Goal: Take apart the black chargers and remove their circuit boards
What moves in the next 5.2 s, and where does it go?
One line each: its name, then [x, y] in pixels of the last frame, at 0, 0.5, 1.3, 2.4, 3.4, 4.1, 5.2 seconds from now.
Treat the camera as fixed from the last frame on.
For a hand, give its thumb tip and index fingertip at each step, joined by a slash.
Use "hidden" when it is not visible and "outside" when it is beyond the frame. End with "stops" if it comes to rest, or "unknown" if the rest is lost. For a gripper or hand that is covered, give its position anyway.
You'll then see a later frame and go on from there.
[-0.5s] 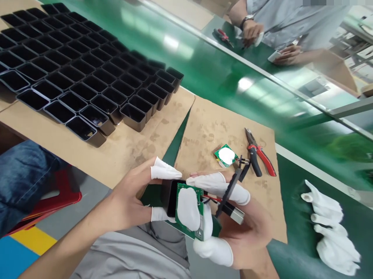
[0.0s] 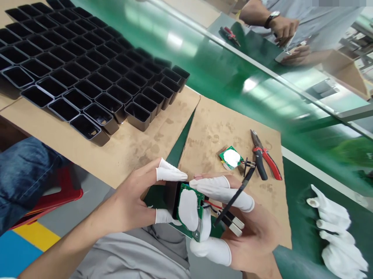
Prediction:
black charger casing: [172, 199] [171, 199] [172, 195] outside [291, 263] [217, 203] [198, 196]
green circuit board with plug cap: [191, 210] [187, 207] [182, 199] outside [333, 276] [218, 179] [189, 174]
black tweezers: [249, 175] [249, 175] [249, 175] [249, 175] [249, 175] [249, 175] [298, 259]
left hand: [177, 214]/[188, 179] [178, 216]/[186, 181] [176, 210]/[191, 180] outside outside [237, 219]/[207, 190] [220, 210]/[188, 193]
right hand: [181, 246]/[200, 190] [176, 236]/[193, 192] [169, 222]/[178, 181] unknown

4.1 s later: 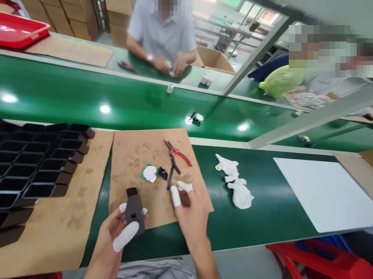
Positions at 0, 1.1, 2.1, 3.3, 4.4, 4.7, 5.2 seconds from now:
black charger casing: [135, 214] [104, 225] [101, 219] [101, 218] [105, 223] [98, 226] [100, 227]
green circuit board with plug cap: [132, 195] [94, 212] [83, 209] [86, 202] [88, 210] [81, 212] [84, 212]
black tweezers: [170, 177] [133, 238] [128, 225] [130, 231] [136, 230] [132, 236] [131, 241]
left hand: [136, 222]/[136, 204] [108, 231]/[106, 223] [109, 222]/[91, 220] [107, 223]/[89, 204] [114, 229]/[100, 219] [108, 229]/[90, 219] [110, 231]/[90, 222]
right hand: [174, 188]/[176, 186] [124, 242]/[117, 237] [121, 223]/[120, 217] [120, 227]/[114, 230] [129, 232]/[121, 225] [127, 237]/[126, 255] [120, 238]/[122, 256]

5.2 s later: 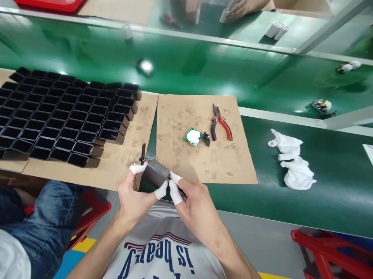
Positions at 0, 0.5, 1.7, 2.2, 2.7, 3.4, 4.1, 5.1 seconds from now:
black charger casing: [156, 174] [156, 175] [159, 167] [163, 167] [164, 165] [164, 178] [167, 176] [165, 173]
green circuit board with plug cap: [143, 160] [143, 162] [146, 154] [168, 162] [167, 163] [169, 177] [170, 175] hidden
black tweezers: [181, 191] [180, 193] [242, 163] [248, 165] stops
left hand: [164, 179]/[149, 169] [163, 181]/[150, 171] [168, 168]/[153, 158] [166, 173]/[161, 158] [167, 171]/[163, 158] [172, 180]/[169, 169] [172, 179]/[167, 173] [166, 179]/[165, 174]
right hand: [173, 186]/[175, 199] [174, 190]/[180, 202] [233, 165]/[238, 156] [172, 172]/[170, 159] [176, 172]/[170, 159] [177, 182]/[163, 180] [172, 179]/[172, 175] [171, 183]/[164, 181]

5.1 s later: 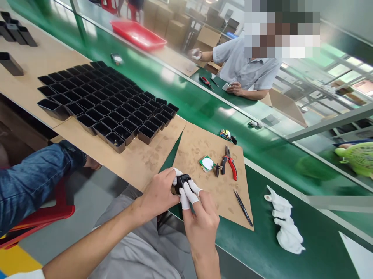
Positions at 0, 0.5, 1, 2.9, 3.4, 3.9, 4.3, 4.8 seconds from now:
black charger casing: [181, 184] [187, 188] [191, 188] [190, 187] [199, 191] [211, 195] [242, 209] [212, 197]
left hand: [175, 191]/[179, 185] [192, 192]/[186, 187] [189, 199]/[192, 188] [179, 203]/[188, 186] unknown
right hand: [187, 194]/[181, 189] [195, 200]/[190, 193] unknown

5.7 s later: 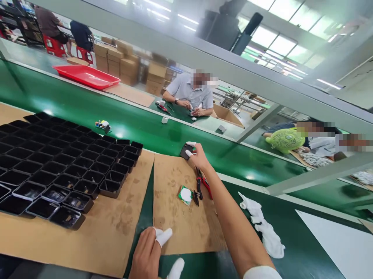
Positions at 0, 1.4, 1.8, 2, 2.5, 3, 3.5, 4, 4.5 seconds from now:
black charger casing: [187, 151] [135, 135] stops
black charger casing: [67, 219] [67, 219] [67, 219] [67, 219] [67, 219] [70, 215] [166, 190] [165, 174] [176, 186]
green circuit board with plug cap: [186, 195] [186, 195] [186, 195] [186, 195] [186, 195] [174, 217] [172, 207] [169, 205] [178, 206]

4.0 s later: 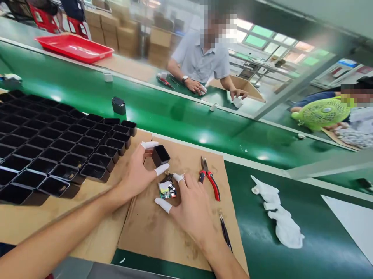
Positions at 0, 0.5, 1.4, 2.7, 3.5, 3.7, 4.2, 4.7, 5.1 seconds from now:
black charger casing: [161, 157] [171, 170] [179, 196] [173, 196] [173, 195] [177, 195] [172, 197] stops
green circuit board with plug cap: [167, 190] [178, 191] [213, 207] [185, 203] [184, 201] [199, 204] [185, 202] [182, 202] [179, 200]
left hand: [165, 164]/[157, 145] [175, 186]/[170, 157] [177, 209]/[186, 179] [176, 211]/[186, 181] [176, 210]/[185, 181] [177, 207]/[184, 179] [176, 212]/[187, 183] [177, 211]/[186, 183] [176, 215]/[185, 183]
right hand: [160, 193]/[172, 181] [172, 192]/[175, 188] [230, 228]/[210, 186] [181, 225]/[190, 185] [180, 225]/[193, 187] [196, 229]/[209, 187] [180, 226]/[190, 187] [178, 226]/[188, 190] [173, 218]/[179, 183]

